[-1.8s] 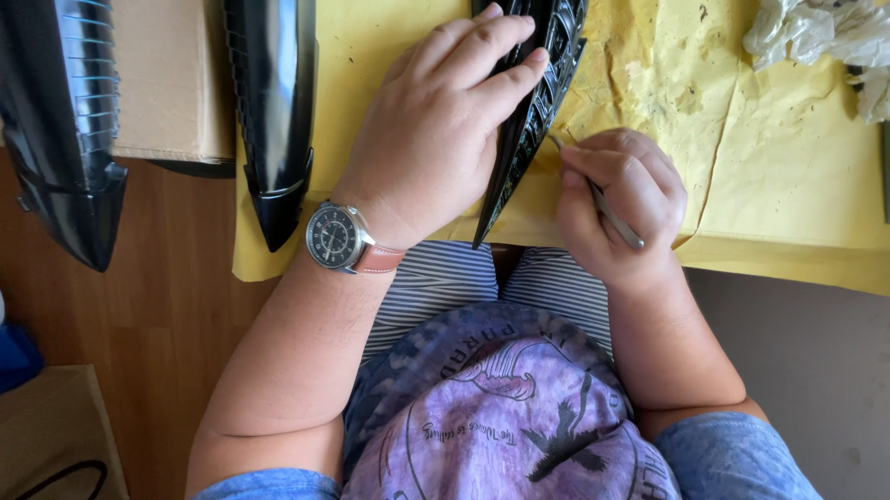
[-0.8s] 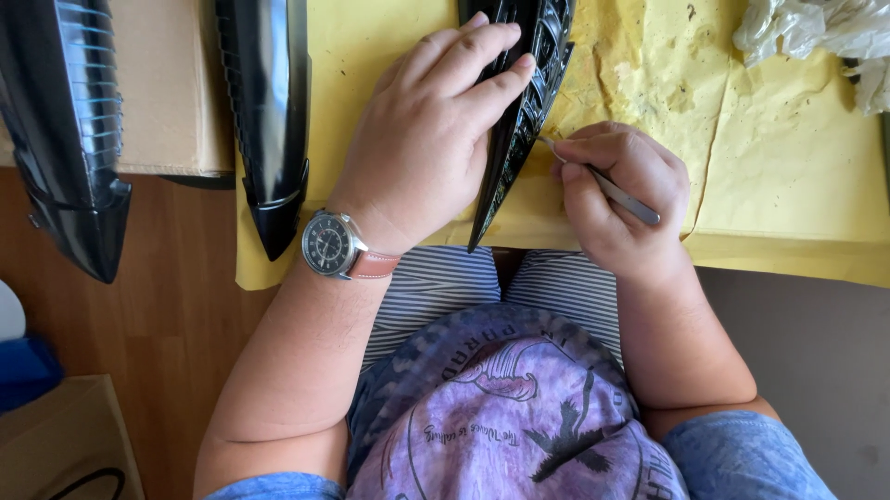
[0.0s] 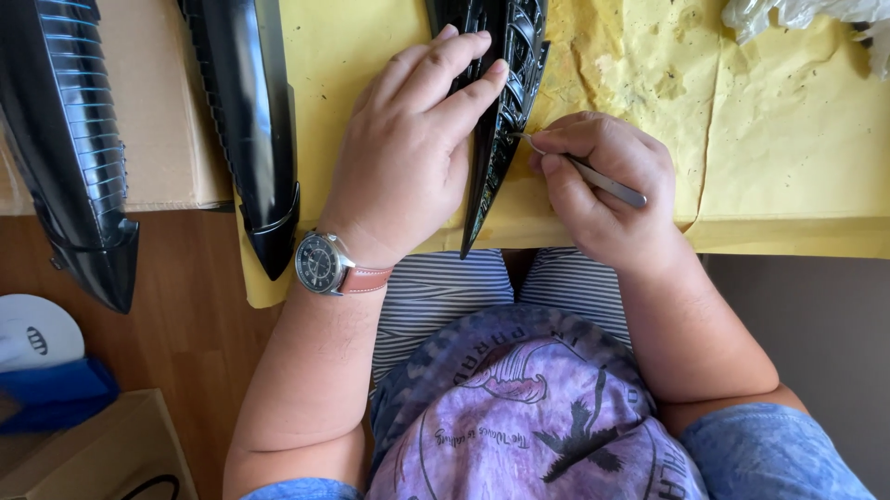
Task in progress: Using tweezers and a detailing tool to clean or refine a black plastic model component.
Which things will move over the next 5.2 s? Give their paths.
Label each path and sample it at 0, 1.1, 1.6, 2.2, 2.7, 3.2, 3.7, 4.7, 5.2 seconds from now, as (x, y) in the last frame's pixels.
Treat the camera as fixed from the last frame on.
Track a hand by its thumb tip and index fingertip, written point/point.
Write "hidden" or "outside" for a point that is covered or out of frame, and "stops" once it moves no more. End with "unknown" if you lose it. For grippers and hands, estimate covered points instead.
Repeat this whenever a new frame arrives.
curved metal tweezers: (584, 169) (593, 171) (601, 169) (608, 143) (579, 143) (567, 145) (566, 149) (594, 161) (591, 162)
black wing-shaped model component with lattice detail: (506, 83) (510, 67) (517, 42) (520, 3) stops
left hand: (465, 107)/(504, 68) (466, 103)/(508, 64) (467, 97)/(515, 60) stops
right hand: (553, 148)/(540, 146) (560, 151)/(544, 146) (574, 141)/(556, 139) (583, 129)/(564, 120) (567, 146)/(557, 131) (559, 152)/(551, 140) (560, 153)/(549, 143) (578, 147)/(560, 137) (571, 149)/(553, 136)

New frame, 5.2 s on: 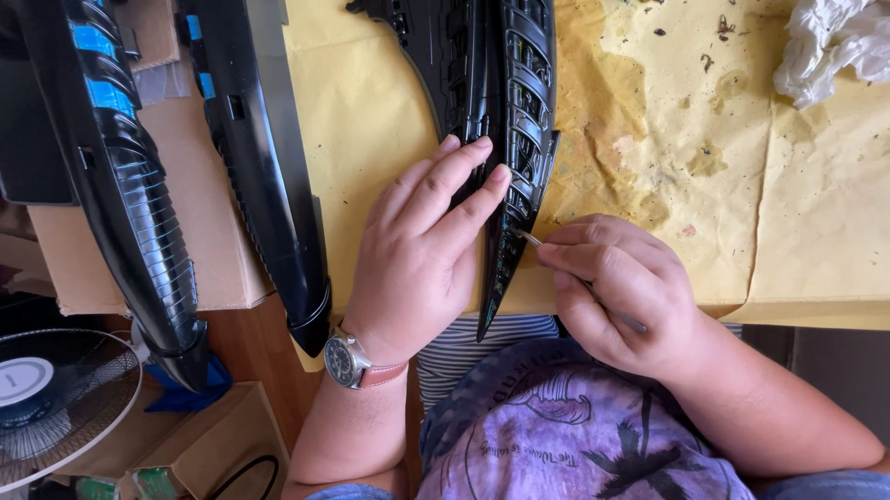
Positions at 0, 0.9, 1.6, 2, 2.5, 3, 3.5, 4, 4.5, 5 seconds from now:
curved metal tweezers: (584, 282) (586, 281) (557, 281) (558, 292) (562, 292) (559, 294) (563, 304) (569, 298) (574, 300) (576, 300)
black wing-shaped model component with lattice detail: (502, 119) (500, 122) (500, 128) (495, 135) stops
right hand: (562, 268)/(546, 253) (563, 264)/(547, 252) (545, 277)/(539, 264) (541, 275)/(535, 264) (544, 274)/(534, 265) (542, 272)/(533, 262) (545, 279)/(538, 273) (551, 276)/(541, 271) (558, 274)/(545, 273) (562, 275)/(548, 273)

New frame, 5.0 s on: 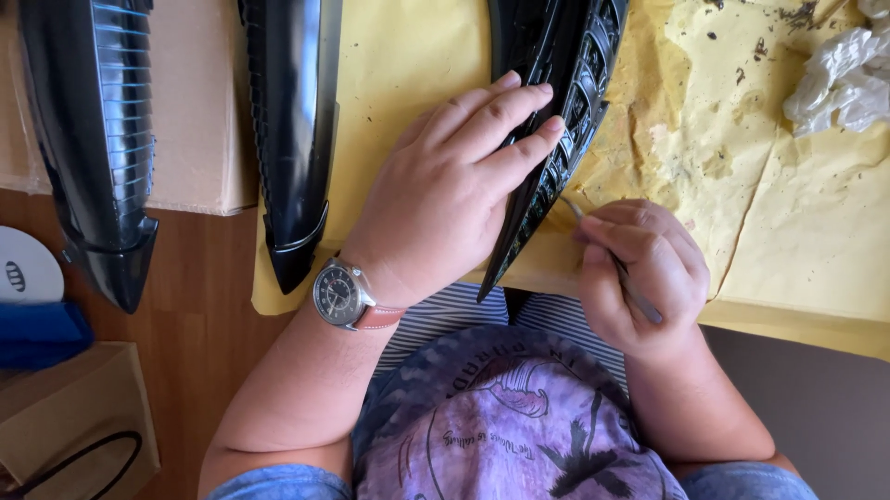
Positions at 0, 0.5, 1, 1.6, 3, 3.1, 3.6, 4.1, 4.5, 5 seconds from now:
curved metal tweezers: (615, 261) (741, 237) (794, 244) (728, 204) (559, 190) (561, 186) (560, 182) (552, 188) (553, 197) (556, 211)
black wing-shaped model component with lattice detail: (563, 86) (586, 67) (619, 53) (583, 79) (530, 123) stops
left hand: (507, 168)/(559, 125) (531, 169)/(577, 131) (528, 146)/(476, 191) (512, 147)/(530, 96) (482, 147)/(492, 98) stops
right hand: (604, 236)/(590, 232) (735, 234)/(736, 220) (802, 249)/(816, 226) (719, 206)/(719, 195) (585, 195)/(590, 226) (589, 193)/(586, 216) (586, 189)/(565, 180) (587, 203)/(562, 193) (585, 216)/(565, 208) (584, 229)/(566, 221)

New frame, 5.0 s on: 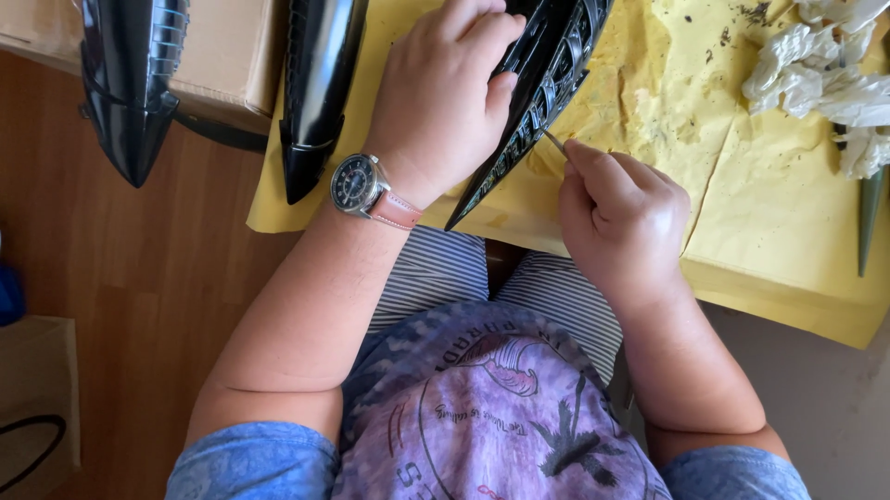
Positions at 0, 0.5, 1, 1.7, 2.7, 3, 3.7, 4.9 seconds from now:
curved metal tweezers: (560, 146) (580, 135) (572, 138) (575, 144) (571, 141) (574, 136) (572, 141) (557, 123)
right hand: (584, 164)/(569, 155) (588, 141)/(578, 127) (584, 144)/(571, 132) (593, 152)/(579, 142) (587, 148)/(577, 139) (590, 143)/(578, 133) (584, 148)/(574, 135) (593, 135)/(587, 165)

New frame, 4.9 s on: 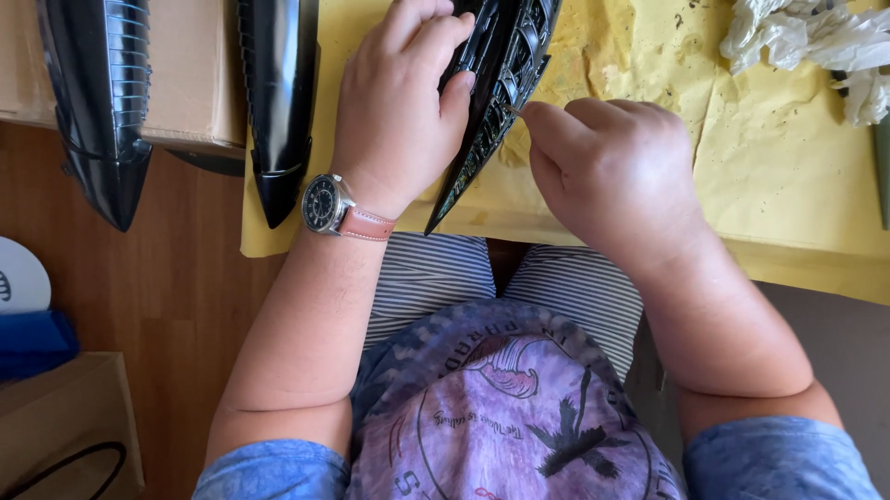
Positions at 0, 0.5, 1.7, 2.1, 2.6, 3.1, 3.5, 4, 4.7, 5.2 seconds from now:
curved metal tweezers: (520, 114) (654, 86) (736, 119) (744, 156) (712, 136) (710, 137) (691, 148) (615, 70) (568, 89) (564, 111)
black wing-shaped model component with lattice detail: (505, 53) (511, 42) outside outside outside outside outside (516, 11) (501, 43) (502, 48)
left hand: (461, 77)/(466, 22) (462, 75)/(471, 16) (496, 69)/(488, 20) (466, 79)/(469, 33) (453, 74)/(467, 28) (452, 73)/(471, 20) (449, 76)/(482, 25) (442, 81)/(477, 30) stops
right hand: (560, 121)/(556, 153) (662, 103)/(661, 79) (711, 148)/(741, 93) (752, 145)/(754, 131) (681, 134)/(698, 112) (699, 126)/(684, 121) (642, 143)/(663, 125) (587, 47)/(577, 48) (547, 64)/(537, 58) (539, 93)/(529, 87)

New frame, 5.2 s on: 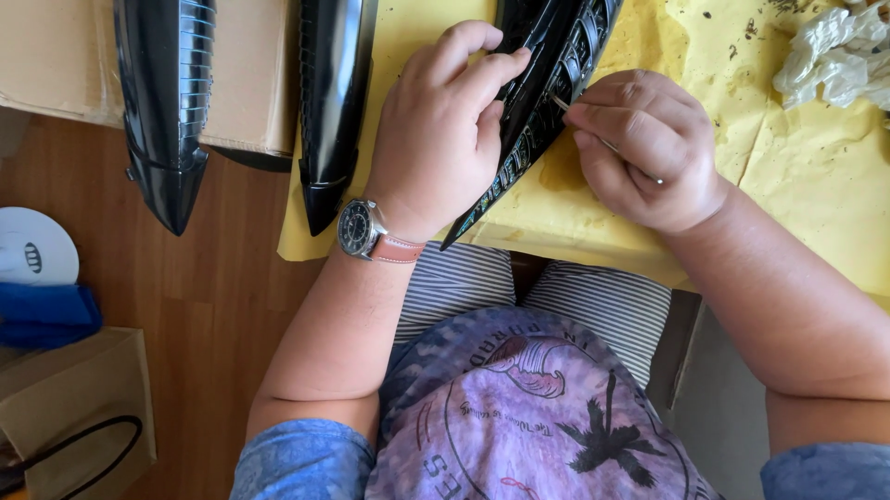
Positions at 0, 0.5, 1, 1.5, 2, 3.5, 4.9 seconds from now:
curved metal tweezers: (606, 140) (626, 116) (616, 130) (634, 110) hidden hidden (659, 95)
black wing-shaped model component with lattice detail: (548, 72) (547, 73) (543, 76) (540, 77) (542, 74) (532, 75) (549, 42)
small thin detailing stick: hidden hidden hidden hidden (714, 104) (570, 103) (737, 51)
right hand: (583, 121)/(573, 114) (601, 92)/(593, 91) (597, 105)/(588, 99) (606, 94)/(605, 87) (684, 83)/(703, 95) (599, 90)/(589, 98) (774, 72)/(748, 67)

